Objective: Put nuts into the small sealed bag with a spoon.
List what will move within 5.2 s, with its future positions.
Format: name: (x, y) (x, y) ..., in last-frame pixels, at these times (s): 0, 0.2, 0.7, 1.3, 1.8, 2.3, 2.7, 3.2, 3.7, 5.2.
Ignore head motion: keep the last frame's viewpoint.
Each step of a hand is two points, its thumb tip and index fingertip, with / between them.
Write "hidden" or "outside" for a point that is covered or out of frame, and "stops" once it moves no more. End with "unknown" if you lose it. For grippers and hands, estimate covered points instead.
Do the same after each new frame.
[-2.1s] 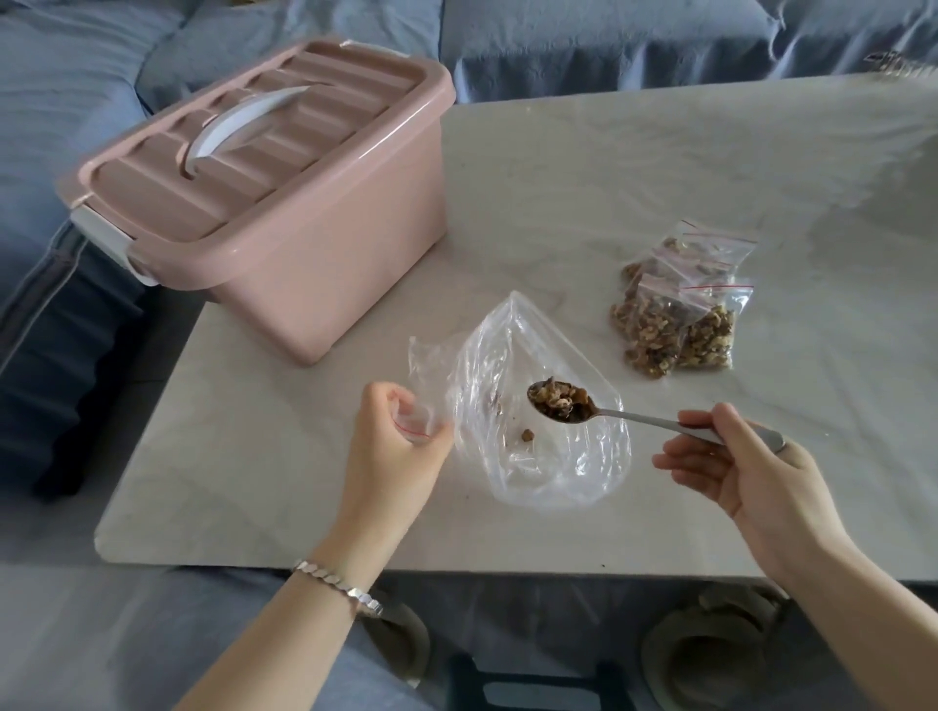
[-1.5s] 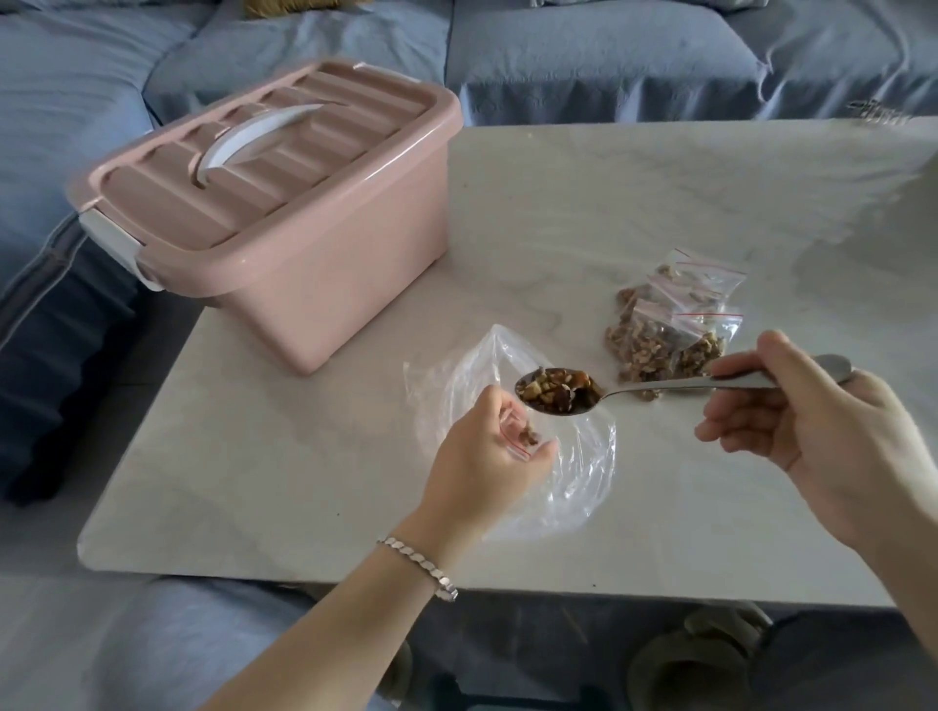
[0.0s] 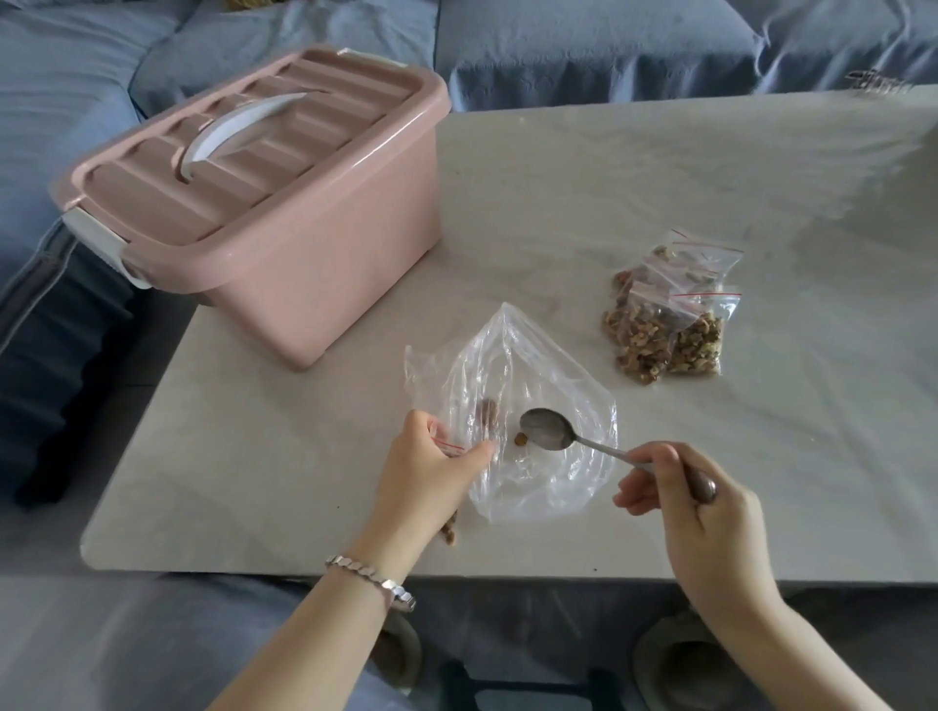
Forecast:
metal spoon: (608, 450) (600, 465) (590, 437) (560, 423) (539, 435) (574, 452) (629, 441) (684, 388) (575, 383) (665, 385)
large clear plastic bag: (528, 416) (533, 413) (495, 419) (502, 399) (523, 409) (535, 417) (533, 405) stops
small zip bag of nuts: (448, 476) (465, 470) (408, 459) (413, 444) (434, 451) (447, 445) (392, 402) (504, 434) (511, 441) (408, 402)
left hand: (491, 436)/(453, 431) (497, 437)/(469, 430) (442, 416)/(412, 417) (436, 402)/(411, 407) (460, 412)/(436, 414) (488, 419)/(457, 415) (450, 373)/(403, 369) (544, 433)/(514, 414) (551, 434)/(508, 412) (451, 387)/(422, 384)
right hand: (666, 435)/(628, 456) (662, 444)/(623, 464) (663, 414)/(623, 435) (618, 403)/(583, 423) (573, 431)/(543, 443) (622, 443)/(582, 455) (717, 422)/(655, 443) (785, 321)/(729, 378) (606, 305)/(584, 382) (737, 352)/(686, 384)

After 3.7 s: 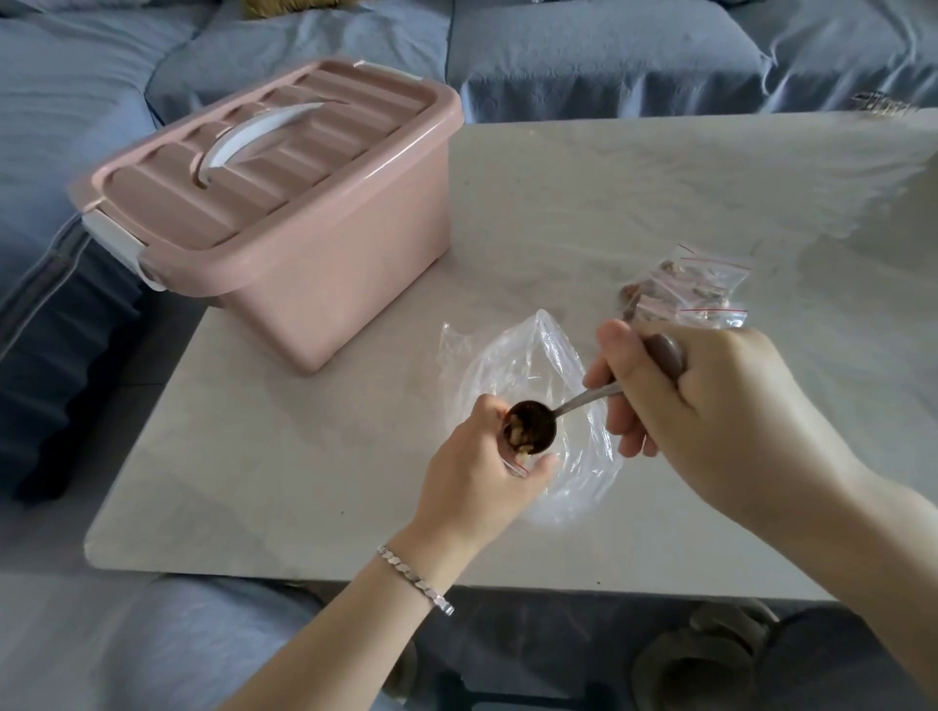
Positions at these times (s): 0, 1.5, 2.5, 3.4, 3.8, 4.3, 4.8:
metal spoon: (586, 397) (673, 401) (570, 420) (582, 448) (656, 418) (723, 383) (684, 399)
large clear plastic bag: (539, 410) (539, 410) (536, 392) (568, 397) (586, 377) stops
small zip bag of nuts: (517, 452) (416, 410) (439, 439) (459, 445) (453, 427) (519, 400) (531, 443)
left hand: (557, 446)/(515, 423) (459, 396)/(431, 392) (468, 408)/(449, 393) (490, 413)/(461, 401) (471, 394)/(448, 384) (567, 400)/(537, 385) (580, 448)/(544, 424)
right hand: (620, 322)/(594, 396) (746, 370)/(695, 400) (605, 436)/(579, 437) (636, 449)/(599, 454) (730, 404)/(681, 420) (834, 345)/(766, 378) (780, 312)/(728, 379)

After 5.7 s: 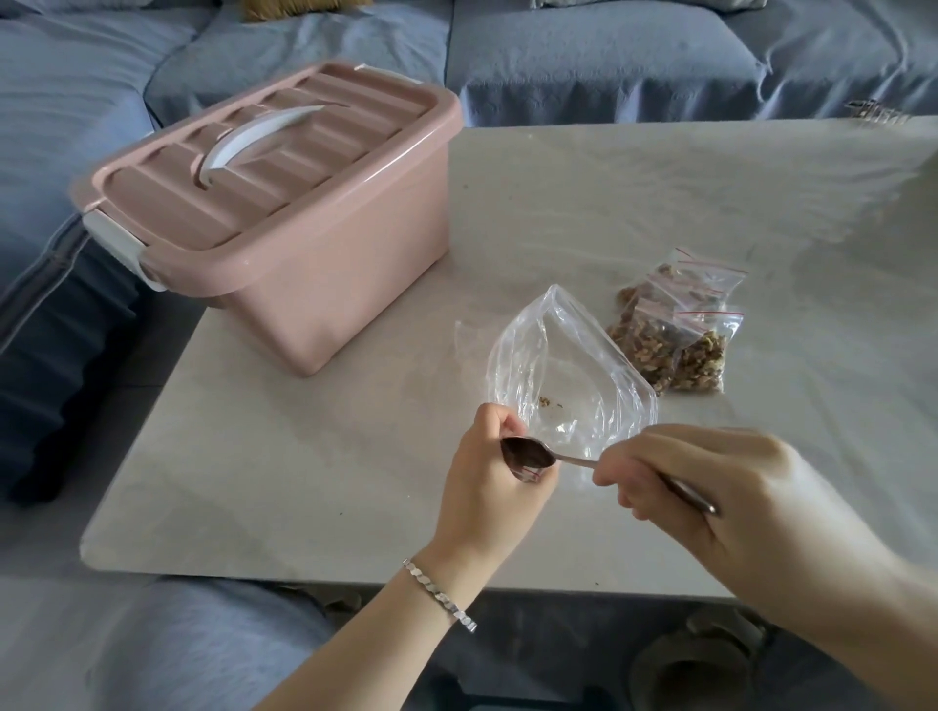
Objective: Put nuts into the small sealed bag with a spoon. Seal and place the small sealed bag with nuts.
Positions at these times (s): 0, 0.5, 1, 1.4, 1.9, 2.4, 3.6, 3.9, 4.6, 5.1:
metal spoon: (594, 465) (655, 423) (614, 433) (623, 429) (636, 426) stops
small zip bag of nuts: (523, 462) (496, 442) (469, 433) (485, 436) (531, 458) (573, 495) (585, 492) (593, 496) (594, 473) (642, 479)
left hand: (551, 456)/(525, 442) (532, 435)/(501, 399) (505, 429)/(480, 399) (526, 431)/(497, 394) (586, 461)/(559, 387) (569, 478)/(571, 474) (595, 460)/(602, 462) (601, 457)/(607, 461) (557, 452)/(562, 461) (646, 415)/(647, 408)
right hand: (624, 449)/(597, 474) (769, 415)/(700, 435) (667, 463)/(637, 456) (640, 453)/(635, 442) (535, 452)/(523, 452) (593, 492)/(584, 484) (594, 454)/(594, 463) (605, 458)/(602, 462) (635, 450)/(630, 455) (667, 449)/(661, 451)

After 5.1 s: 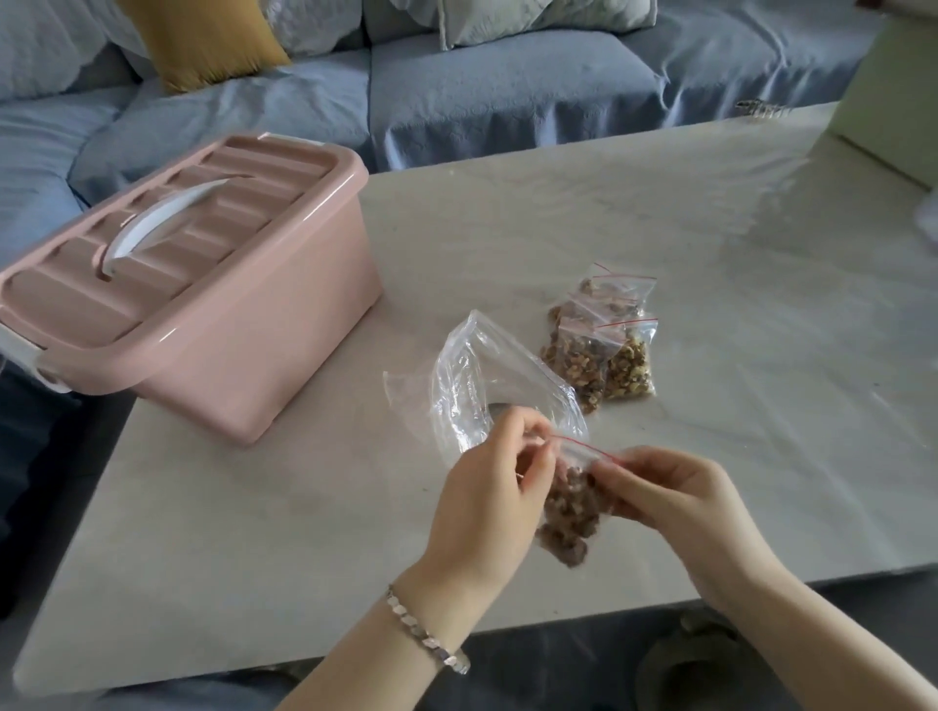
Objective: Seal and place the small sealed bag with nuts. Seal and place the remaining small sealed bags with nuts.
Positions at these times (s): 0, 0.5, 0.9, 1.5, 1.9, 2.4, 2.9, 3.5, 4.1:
small zip bag of nuts: (572, 501) (747, 454) stops
small zip bag of nuts: (629, 361) (629, 361) (638, 368) (588, 463) (560, 516) (521, 536) (498, 530) (511, 538) (506, 531)
left hand: (562, 439)/(559, 433) (530, 455)/(549, 457) (500, 466)/(514, 467) (599, 479)/(571, 411) (550, 503)/(562, 486) (513, 503)/(521, 496) (494, 492)/(486, 474) (526, 505)/(522, 505) (485, 510)/(478, 524)
right hand: (591, 468)/(586, 470) (695, 357)/(694, 334) (651, 332)/(652, 336) (604, 450)/(605, 448) (557, 525)/(554, 498) (531, 515)/(531, 512) (529, 498)/(525, 505) (523, 506)/(521, 512) (535, 505)/(535, 512)

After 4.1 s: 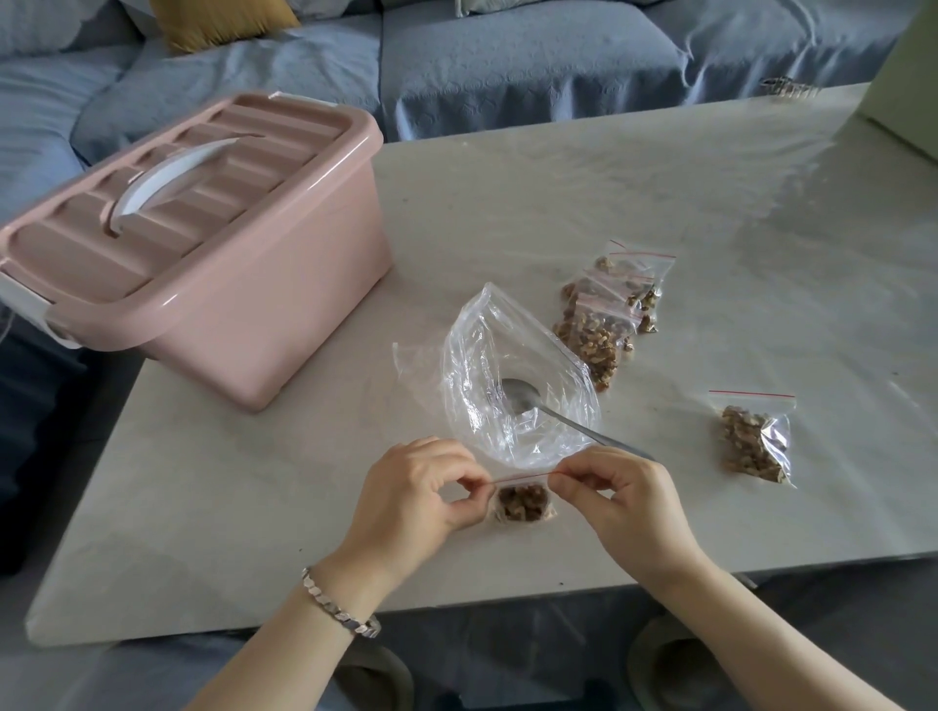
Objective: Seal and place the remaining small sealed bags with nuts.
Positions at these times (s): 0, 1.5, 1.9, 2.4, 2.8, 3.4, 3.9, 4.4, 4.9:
small zip bag of nuts: (522, 498) (702, 428) stops
small zip bag of nuts: (599, 343) (600, 339) (573, 427) (539, 510) (537, 507) (548, 518) (520, 506) (523, 494) (691, 378)
left hand: (494, 483)/(487, 496) (470, 451)/(475, 463) (562, 466)/(527, 381) (538, 490)/(545, 485) (534, 487)/(543, 484) (553, 499)/(552, 477) (498, 488)/(498, 476) (520, 476)/(501, 460) (510, 452)/(518, 443)
right hand: (543, 479)/(544, 487) (609, 326)/(644, 342) (589, 422)/(595, 422) (547, 491)/(549, 491) (557, 482)/(556, 484) (551, 492)/(549, 494) (550, 482)/(547, 489) (537, 487)/(525, 482) (695, 370)/(686, 380)

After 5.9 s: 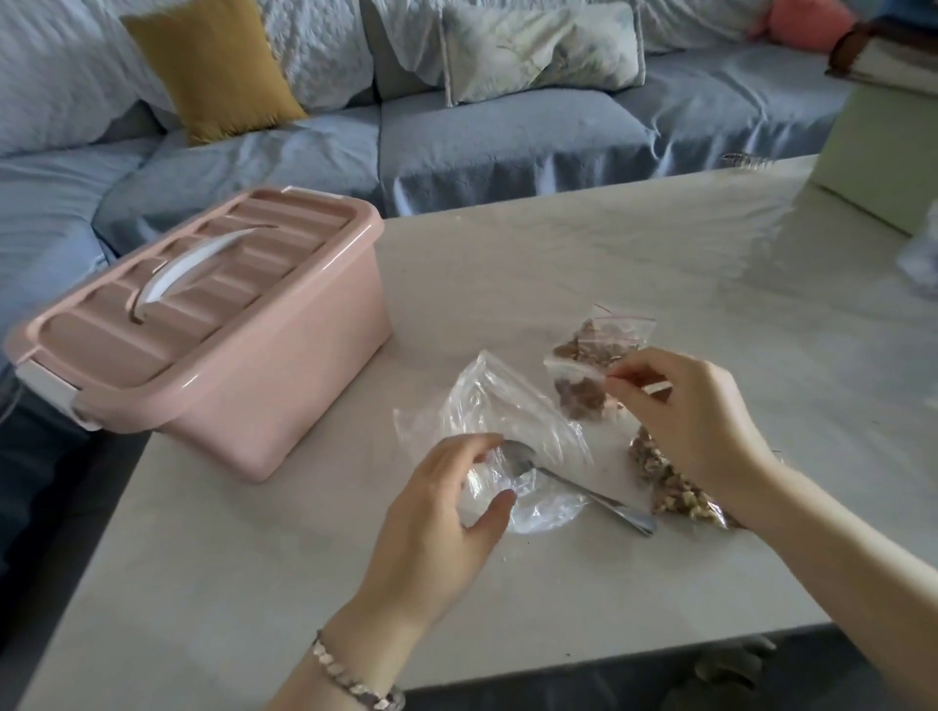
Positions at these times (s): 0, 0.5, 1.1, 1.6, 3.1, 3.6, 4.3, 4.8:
small zip bag of nuts: (580, 390) (538, 565) (534, 562) (540, 565) (615, 488) (627, 448) stops
small zip bag of nuts: (607, 385) (607, 385) (607, 385) (607, 385) (607, 385) (608, 375) (595, 382) (533, 563)
left hand: (516, 491)/(516, 440) (536, 533)/(544, 540) (529, 535)/(537, 535) (541, 541)/(547, 537) (526, 513)/(529, 522) (516, 528)/(524, 529) (494, 501)/(505, 494) (531, 547)/(541, 539)
right hand: (601, 384)/(603, 384) (542, 547)/(533, 530) (547, 540)/(545, 542) (546, 544)/(549, 543) (638, 467)/(635, 467) (657, 352)/(649, 353) (606, 371)/(609, 371) (536, 549)/(537, 539)

